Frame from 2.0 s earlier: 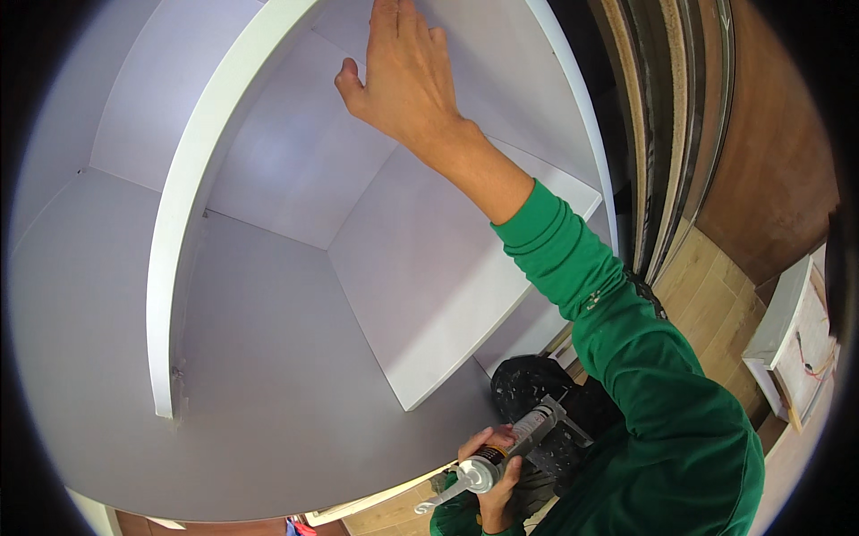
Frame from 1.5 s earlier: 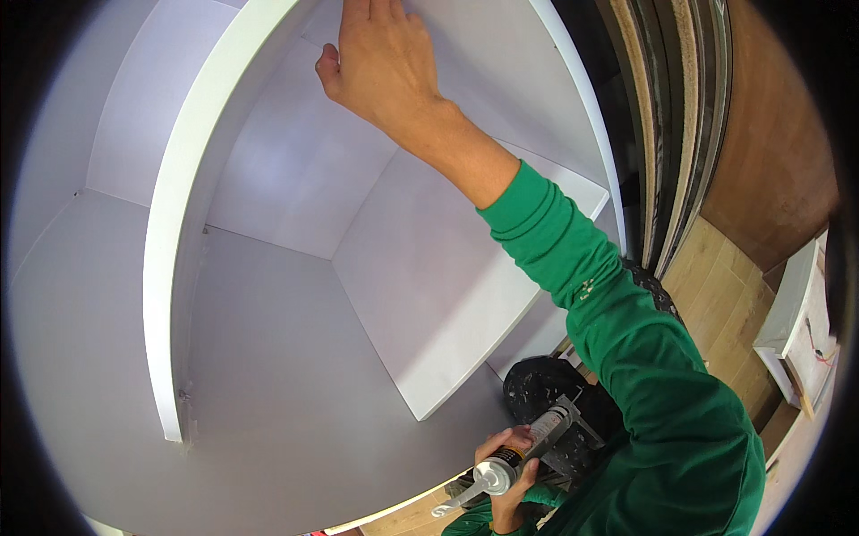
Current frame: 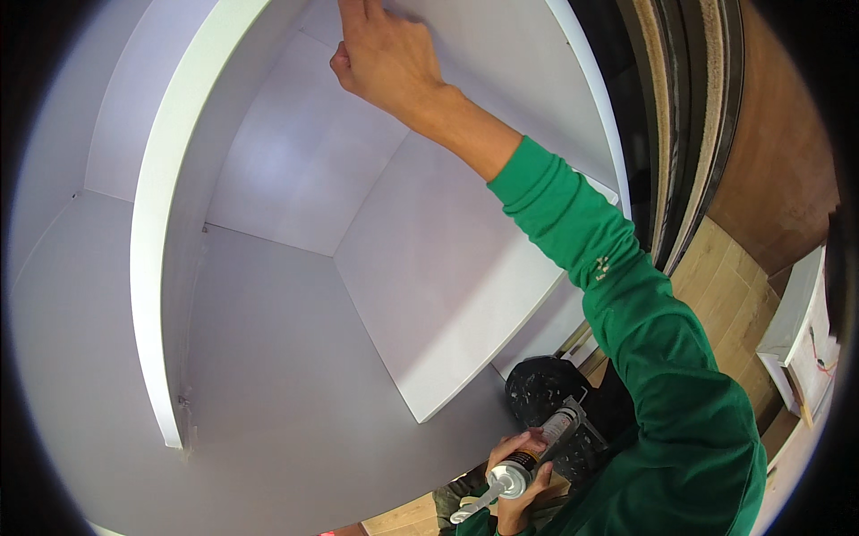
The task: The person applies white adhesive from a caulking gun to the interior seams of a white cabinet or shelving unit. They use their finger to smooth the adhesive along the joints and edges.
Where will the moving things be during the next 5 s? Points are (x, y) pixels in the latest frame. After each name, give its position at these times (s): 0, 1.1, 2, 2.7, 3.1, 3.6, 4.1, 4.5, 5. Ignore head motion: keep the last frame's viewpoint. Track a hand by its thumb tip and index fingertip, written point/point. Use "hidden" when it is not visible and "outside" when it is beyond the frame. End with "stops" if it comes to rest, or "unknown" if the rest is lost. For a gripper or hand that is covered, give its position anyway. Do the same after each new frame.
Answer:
caulking gun with grey adhesive cartridge: (534, 454) (545, 443) (543, 446) (539, 442) (540, 437) (541, 431) (542, 426) (551, 441) (555, 454)
left hand: (554, 459)/(525, 433) (566, 450)/(540, 423) (564, 452)/(538, 427) (559, 448)/(533, 424) unknown
right hand: (349, 45)/outside (322, 117)/(342, 14) (360, 56)/outside (333, 62)/outside (316, 68)/(311, 15) (320, 83)/(305, 36) (327, 96)/(325, 58) (370, 119)/(379, 28) (383, 67)/outside

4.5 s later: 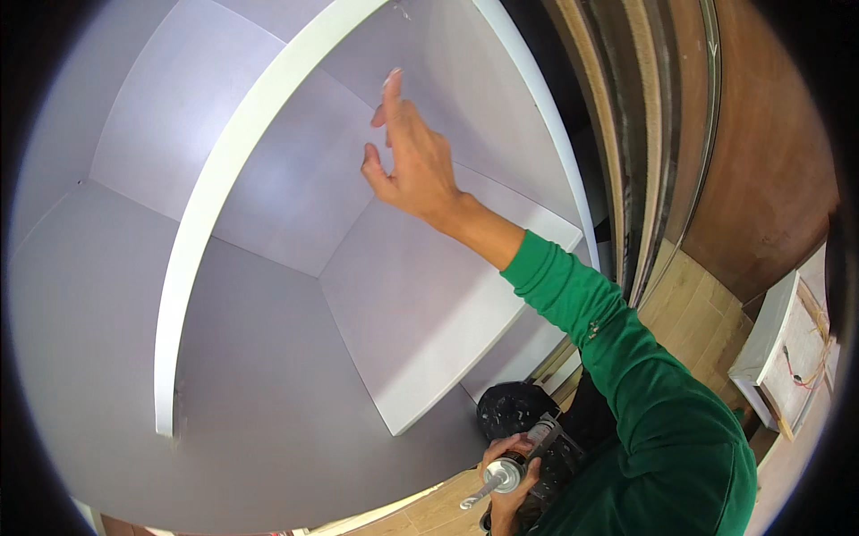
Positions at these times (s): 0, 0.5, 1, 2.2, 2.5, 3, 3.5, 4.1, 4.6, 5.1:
caulking gun with grey adhesive cartridge: (523, 454) (528, 466) (526, 466) (538, 462) (541, 460) (498, 487) (530, 465) (519, 463) stops
left hand: (542, 456)/(516, 436) (545, 468)/(517, 451) (544, 469)/(517, 451) (555, 467)/(530, 449) (554, 467)/(528, 448) (536, 514)/(510, 430) (559, 466)/(542, 424) (551, 461)/(535, 430) (552, 473)/(540, 434) (547, 465)/(532, 427)
right hand: (374, 152)/(394, 72) (391, 105)/(412, 28) (384, 99)/(386, 27) (423, 62)/outside (504, 112)/(454, 25) (683, 356)/(496, 361) (551, 435)/(494, 462) (528, 409)/(478, 451) (534, 451)/(446, 432) (538, 457)/(451, 422)

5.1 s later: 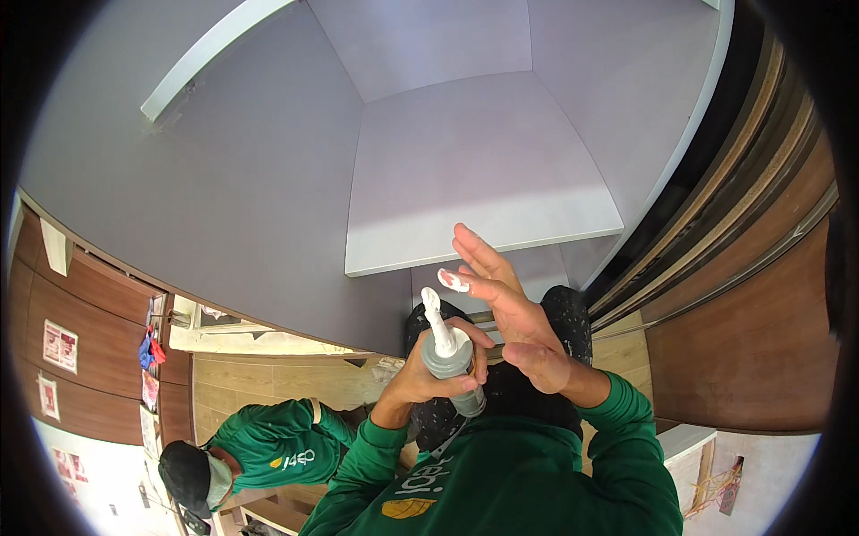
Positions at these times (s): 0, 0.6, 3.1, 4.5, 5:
left hand: (478, 386)/(485, 342) (485, 372)/(484, 332) (452, 369)/(448, 327) (440, 360)/(437, 320) (442, 371)/(437, 329)
right hand: (522, 351)/(447, 274) (499, 369)/(446, 285) (667, 63)/(651, 9) (693, 89)/(673, 19) (686, 52)/outside

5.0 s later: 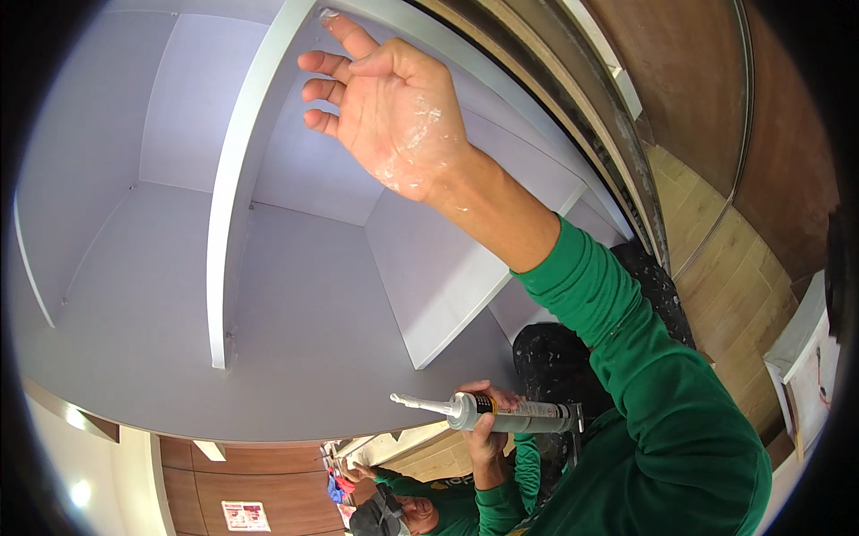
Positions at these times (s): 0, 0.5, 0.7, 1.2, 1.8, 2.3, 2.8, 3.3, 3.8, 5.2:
caulking gun with grey adhesive cartridge: (507, 415) (508, 410) (508, 412) (507, 412) (509, 409) (508, 410) (512, 409) (505, 410) (513, 401) (495, 392)
left hand: (488, 416)/(482, 382) (491, 412)/(486, 377) (491, 413)/(484, 378) (489, 412)/(483, 379) (487, 407)/(482, 374) (485, 408)/(482, 376) (490, 407)/(485, 374) (510, 405)/(500, 372) (529, 393)/(514, 362) (517, 391)/(498, 354)
right hand: (359, 64)/(328, 30) (339, 66)/(306, 37) (338, 68)/(307, 35) (332, 67)/(308, 32) (377, 105)/(330, 56) (349, 68)/(321, 36) (356, 66)/(321, 20) (611, 350)/(571, 326) (635, 327)/(608, 307) (579, 339)/(534, 283)

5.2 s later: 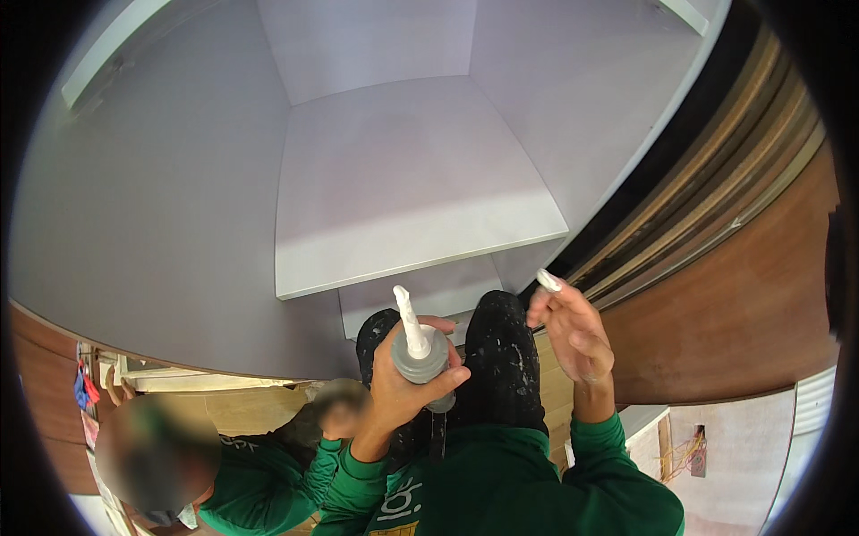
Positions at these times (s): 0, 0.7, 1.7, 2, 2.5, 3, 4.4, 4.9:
caulking gun with grey adhesive cartridge: (427, 367) (489, 376) (441, 402) (431, 398) (420, 387) (354, 315) (372, 314) (369, 315)
left hand: (466, 374)/(447, 326) (529, 387)/(517, 344) (482, 423)/(478, 379) (474, 418)/(466, 374) (455, 398)/(438, 353) (381, 296)/(364, 284) (395, 298)/(374, 290) (394, 303)/(369, 283)
right hand: (578, 342)/(544, 278) (613, 313)/(550, 297) (561, 341)/(447, 371) (530, 336)/(440, 362) (548, 337)/(435, 343) (318, 18)/(306, 18) (313, 11)/(306, 13) (312, 12)/(305, 14)

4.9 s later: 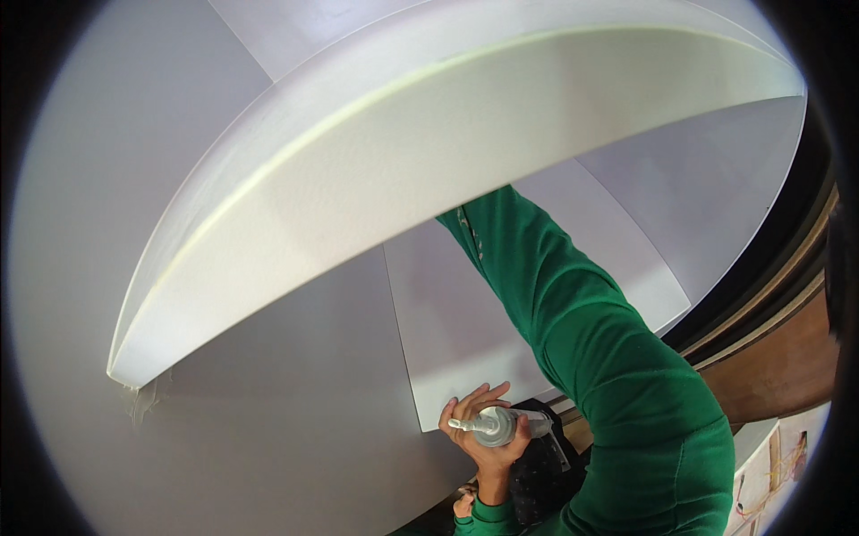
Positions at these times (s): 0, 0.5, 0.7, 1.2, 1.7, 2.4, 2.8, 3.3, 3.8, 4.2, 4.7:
caulking gun with grey adhesive cartridge: (505, 426) (505, 424) (505, 423) (501, 423) (518, 420) (621, 473) (617, 468) (619, 464) (588, 447) (511, 410) (497, 419)
left hand: (527, 411)/(500, 395) (529, 410)/(505, 403) (529, 410)/(502, 401) (522, 409)/(492, 396) (548, 405)/(529, 392) (666, 456)/(644, 440) (659, 450)/(639, 439) (659, 445)/(640, 434) (613, 420)/(600, 407) (507, 369)/(497, 357) (464, 378)/(475, 370)
right hand: (356, 106)/(347, 108) (352, 99)/(343, 101) (355, 95)/(346, 97) (446, 93)/(436, 90) (604, 226)/(549, 217) (681, 387)/(649, 417) (728, 384)/(700, 389) (714, 387)/(662, 416) (695, 303)/(662, 262) (538, 91)/(531, 71) (493, 22)/(496, 6)

